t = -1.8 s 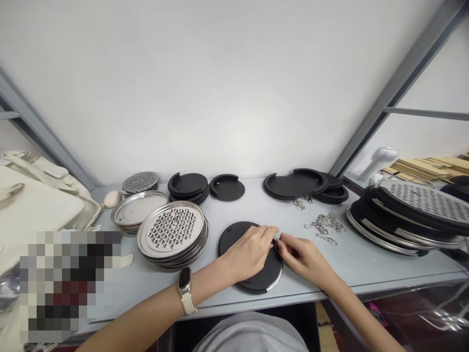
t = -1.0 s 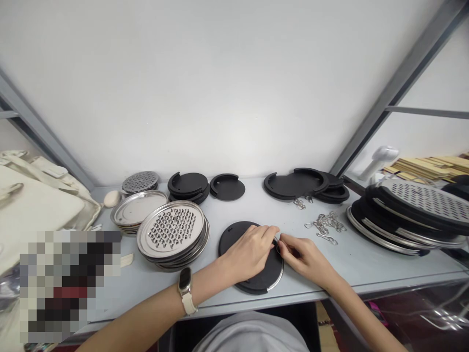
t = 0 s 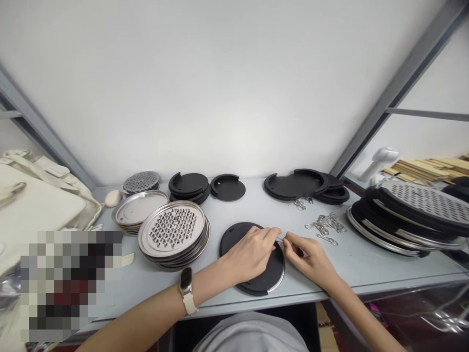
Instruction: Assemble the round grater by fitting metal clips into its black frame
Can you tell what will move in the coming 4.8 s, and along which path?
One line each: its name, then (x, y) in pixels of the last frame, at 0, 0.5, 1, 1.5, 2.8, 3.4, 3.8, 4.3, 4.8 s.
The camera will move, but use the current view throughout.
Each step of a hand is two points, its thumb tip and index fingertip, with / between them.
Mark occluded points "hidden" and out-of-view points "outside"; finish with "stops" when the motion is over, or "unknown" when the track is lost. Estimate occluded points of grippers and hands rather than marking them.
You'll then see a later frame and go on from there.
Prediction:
right hand: (284, 243)/(296, 257) (279, 245)/(288, 256) (278, 245)/(282, 254) (279, 244)/(289, 257) (280, 246)/(293, 257) (281, 240)/(291, 252) (278, 245)/(288, 257) stops

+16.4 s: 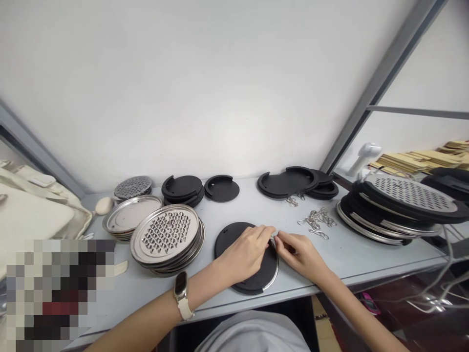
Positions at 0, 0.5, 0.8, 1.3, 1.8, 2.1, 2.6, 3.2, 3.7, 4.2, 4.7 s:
right hand: (275, 241)/(284, 253) (271, 242)/(277, 252) (271, 242)/(277, 252) (273, 241)/(280, 253) (276, 237)/(285, 250) (274, 237)/(278, 246) (271, 240)/(275, 250) (272, 242)/(278, 253) (273, 242)/(279, 254) stops

